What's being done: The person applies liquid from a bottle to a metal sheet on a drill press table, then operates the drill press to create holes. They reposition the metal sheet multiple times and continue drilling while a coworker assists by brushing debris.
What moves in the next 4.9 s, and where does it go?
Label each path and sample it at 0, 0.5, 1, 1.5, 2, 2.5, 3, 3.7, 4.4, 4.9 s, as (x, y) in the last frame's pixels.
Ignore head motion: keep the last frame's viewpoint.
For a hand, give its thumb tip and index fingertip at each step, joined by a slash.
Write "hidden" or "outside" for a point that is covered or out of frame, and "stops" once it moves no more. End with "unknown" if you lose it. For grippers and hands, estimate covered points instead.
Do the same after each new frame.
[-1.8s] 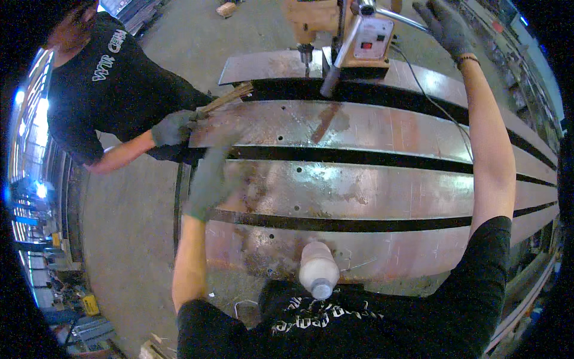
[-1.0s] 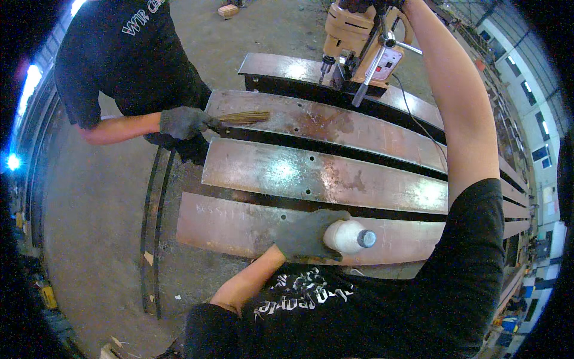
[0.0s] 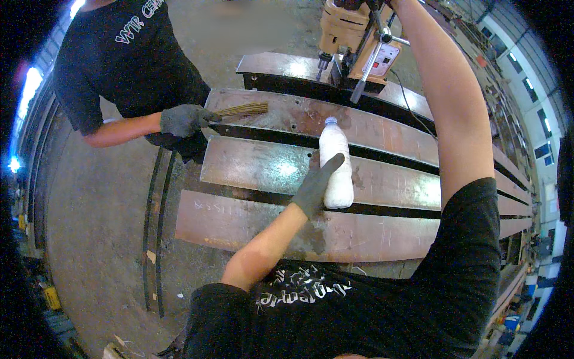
white plastic bottle with blue cap: (335, 165) (336, 158) (341, 155) (334, 158) (340, 159) (342, 160) (342, 160) (340, 157) stops
yellow magnetic drill press with feed handles: (361, 45) (363, 42) (368, 40) (360, 39) (368, 38) (365, 41) (361, 38) (358, 34) (357, 34) (355, 39)
left hand: (339, 157)/(332, 151) (341, 150)/(341, 152) (345, 155)/(336, 153) (342, 156)/(333, 152) (345, 156)/(340, 149) (347, 150)/(349, 156) (346, 153)/(349, 158) (346, 150)/(349, 153) (340, 152)/(344, 157) (340, 148)/(345, 155)

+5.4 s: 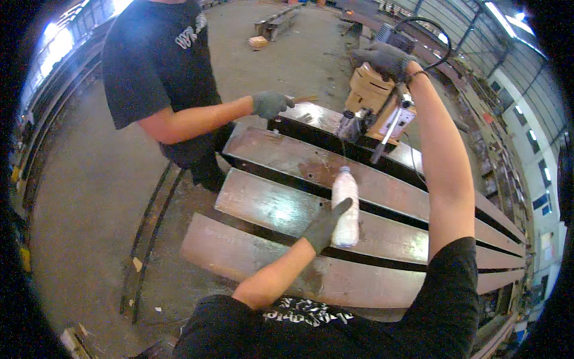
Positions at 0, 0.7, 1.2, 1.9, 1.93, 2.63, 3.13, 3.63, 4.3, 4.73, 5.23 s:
white plastic bottle with blue cap: (345, 206) (341, 207) (343, 208) (342, 208) (342, 208) (343, 207) (344, 209) (343, 207) (348, 208) (358, 207) (346, 210)
yellow magnetic drill press with feed handles: (381, 101) (375, 100) (380, 103) (380, 103) (380, 103) (381, 104) (383, 105) (372, 104) (378, 107) (394, 107) (382, 105)
right hand: (357, 58)/(363, 62) (355, 61)/(355, 64) (361, 64)/(345, 56) (362, 66)/(345, 58) (361, 66)/(344, 58) (357, 64)/(344, 60) (348, 61)/(357, 71) (355, 64)/(358, 65) (352, 64)/(359, 70) (362, 60)/(355, 59) (345, 73)/(345, 66)

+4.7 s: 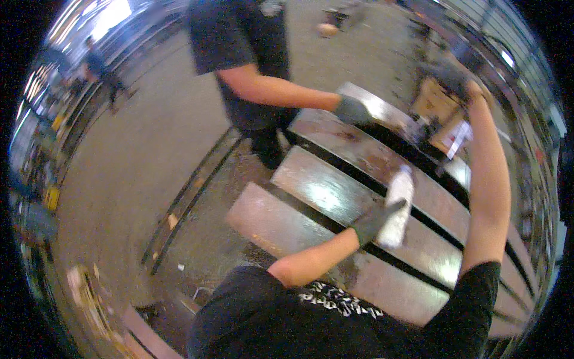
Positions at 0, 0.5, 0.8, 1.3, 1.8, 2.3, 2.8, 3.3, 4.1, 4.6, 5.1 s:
white plastic bottle with blue cap: (397, 206) (385, 207) stops
yellow magnetic drill press with feed handles: (444, 113) (433, 110) stops
left hand: (395, 199)/(395, 207) (390, 199)/(391, 208) (386, 198)/(386, 206) (386, 199)/(387, 206) (385, 199)/(387, 207) (386, 200)/(387, 207) (385, 199)/(387, 207) (387, 201)/(387, 206) (384, 198)/(387, 209) stops
right hand: (418, 62)/(411, 60) (403, 72)/(402, 65) (395, 63)/(406, 75) (395, 63)/(405, 76) (393, 65)/(405, 77) (392, 66)/(403, 78) (390, 67)/(402, 78) (390, 68)/(395, 72) (389, 71)/(398, 77) (387, 70)/(394, 76) (385, 71)/(393, 73)

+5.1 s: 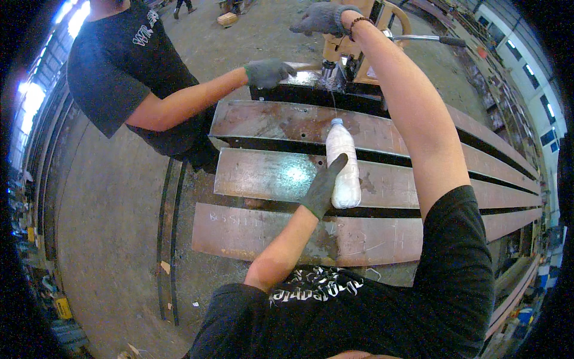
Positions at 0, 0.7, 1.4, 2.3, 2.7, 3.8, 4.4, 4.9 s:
yellow magnetic drill press with feed handles: (357, 48) (357, 47) (359, 47) (364, 34) (363, 29) (367, 35) stops
right hand: (292, 28)/(304, 26) (291, 31)/(310, 27) (291, 32)/(307, 28) (292, 36)/(310, 31) (292, 35)/(307, 32) (286, 39)/(306, 37) stops

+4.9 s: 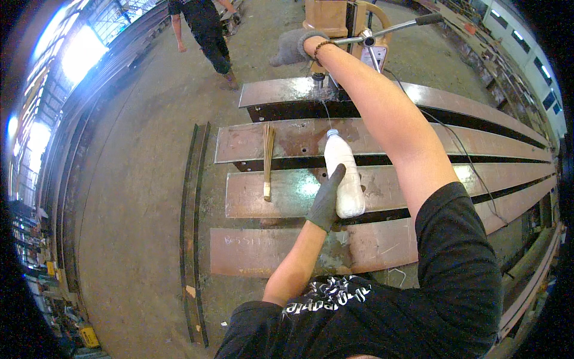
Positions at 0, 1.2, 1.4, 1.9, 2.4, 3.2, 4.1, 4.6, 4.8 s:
white plastic bottle with blue cap: (343, 174) (342, 175) (344, 176) (343, 176) (342, 178) (329, 159) (353, 169) (352, 179) (355, 178)
yellow magnetic drill press with feed handles: (348, 38) (345, 35) (348, 33) (348, 32) (347, 36) (355, 50) (365, 51) (366, 58) (366, 58)
left hand: (340, 165)/(352, 171) (340, 167)/(353, 172) (341, 167)/(355, 173) (341, 168)/(354, 176) (341, 172)/(351, 177) (336, 174)/(314, 156) (354, 192)/(337, 167) (346, 202)/(325, 176) (315, 191)/(298, 172)
right hand: (271, 63)/(291, 54) (275, 68)/(286, 57) (276, 65)/(289, 55) (276, 66)/(291, 56) (276, 67)/(288, 59) (411, 34)/(413, 27) (368, 65)/(367, 63) (360, 70)/(361, 70) (362, 70)/(364, 70)

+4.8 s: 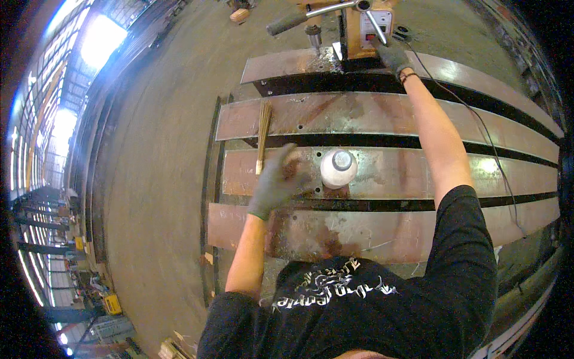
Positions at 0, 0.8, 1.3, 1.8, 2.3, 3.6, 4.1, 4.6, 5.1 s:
small brown stick brush: (263, 137) (295, 60) (306, 80) (297, 91) (325, 65) (291, 149) stops
yellow magnetic drill press with feed handles: (353, 27) (353, 27) (353, 27) (353, 27) (353, 27) (358, 36) (349, 31) (342, 39) (333, 40)
left hand: (305, 172)/(291, 151) (307, 76)/(308, 68) (296, 84)/(300, 72) (287, 95)/(288, 95) (308, 71)/(309, 65) (278, 136)/(266, 125) outside outside (283, 12)/(269, 9)
right hand: (368, 39)/(374, 39) (364, 41)/(372, 39) (364, 39)/(372, 39) (358, 41)/(365, 41) (371, 41)/(377, 39) (435, 12)/(437, 12) outside outside (354, 5)/outside

